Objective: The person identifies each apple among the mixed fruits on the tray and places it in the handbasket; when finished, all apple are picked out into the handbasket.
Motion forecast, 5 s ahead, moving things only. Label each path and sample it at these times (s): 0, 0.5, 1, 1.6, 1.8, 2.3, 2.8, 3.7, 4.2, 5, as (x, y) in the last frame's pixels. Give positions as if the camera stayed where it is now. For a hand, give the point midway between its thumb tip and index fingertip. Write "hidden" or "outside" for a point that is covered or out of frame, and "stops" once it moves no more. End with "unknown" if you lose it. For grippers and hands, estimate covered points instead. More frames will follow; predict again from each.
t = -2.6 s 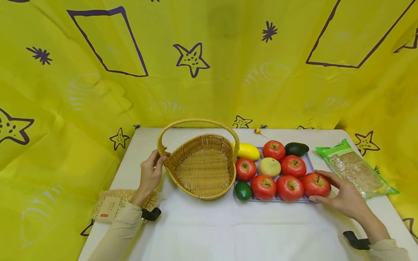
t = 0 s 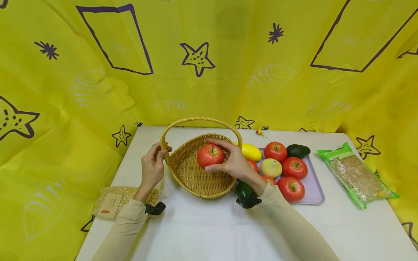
red apple: (210, 157) (200, 150) (194, 151) (193, 154) stops
right hand: (209, 154) (199, 149) (194, 152) (194, 155) (194, 156) (194, 157) (193, 158) (195, 152) (221, 167) (284, 181)

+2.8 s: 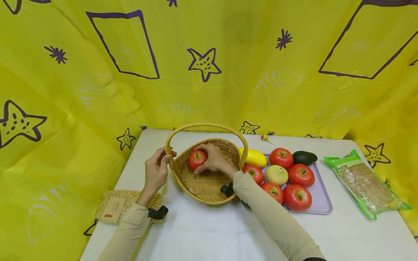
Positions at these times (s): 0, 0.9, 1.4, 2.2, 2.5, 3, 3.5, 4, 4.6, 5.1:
red apple: (298, 197) (298, 197) (298, 197) (298, 197) (298, 197) (298, 197) (300, 199) (301, 200) (305, 195) (297, 184)
right hand: (197, 162) (200, 157) (226, 173) (291, 188) (301, 196) (300, 198) (297, 199) (300, 200) (307, 194) (300, 183)

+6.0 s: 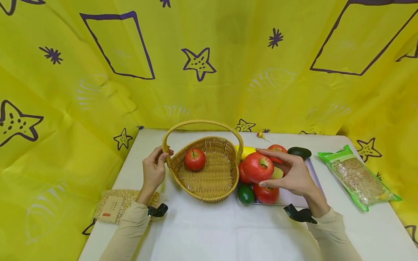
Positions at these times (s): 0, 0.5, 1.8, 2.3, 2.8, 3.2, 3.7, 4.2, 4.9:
red apple: (258, 167) (229, 169) (208, 149) (210, 148) (213, 151) stops
right hand: (264, 168) (234, 169) (210, 149) (212, 147) (214, 151) (214, 151) (215, 150) (215, 150) (211, 157)

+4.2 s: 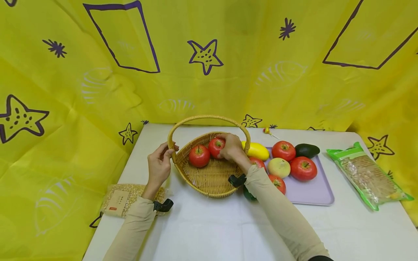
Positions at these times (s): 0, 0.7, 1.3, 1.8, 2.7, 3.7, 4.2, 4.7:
red apple: (304, 169) (304, 169) (304, 169) (304, 169) (304, 170) (309, 176) (311, 174) (303, 170)
right hand: (221, 146) (217, 154) (274, 164) (311, 165) (309, 169) (312, 173) (315, 171) (306, 166)

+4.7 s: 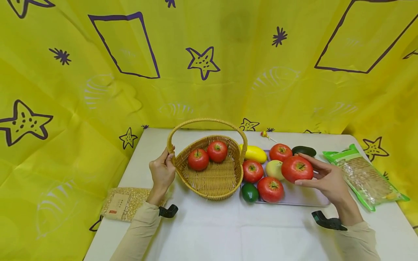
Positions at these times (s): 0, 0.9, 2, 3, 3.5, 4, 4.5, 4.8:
red apple: (297, 170) (265, 165) (229, 166) (205, 166) (201, 170) (199, 175) (200, 178) (202, 180)
right hand: (302, 167) (270, 164) (232, 165) (207, 164) (204, 168) (201, 173) (203, 176) (203, 178)

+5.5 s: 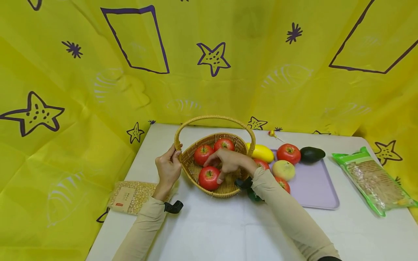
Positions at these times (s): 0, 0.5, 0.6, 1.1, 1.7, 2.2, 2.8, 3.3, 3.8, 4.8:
red apple: (283, 185) (283, 185) (283, 185) (283, 185) (283, 185) (283, 185) (284, 194) (291, 196) (300, 198) (292, 181)
right hand: (214, 176) (214, 175) (216, 175) (238, 177) (281, 181) (284, 190) (280, 191) (286, 193) (296, 194) (290, 177)

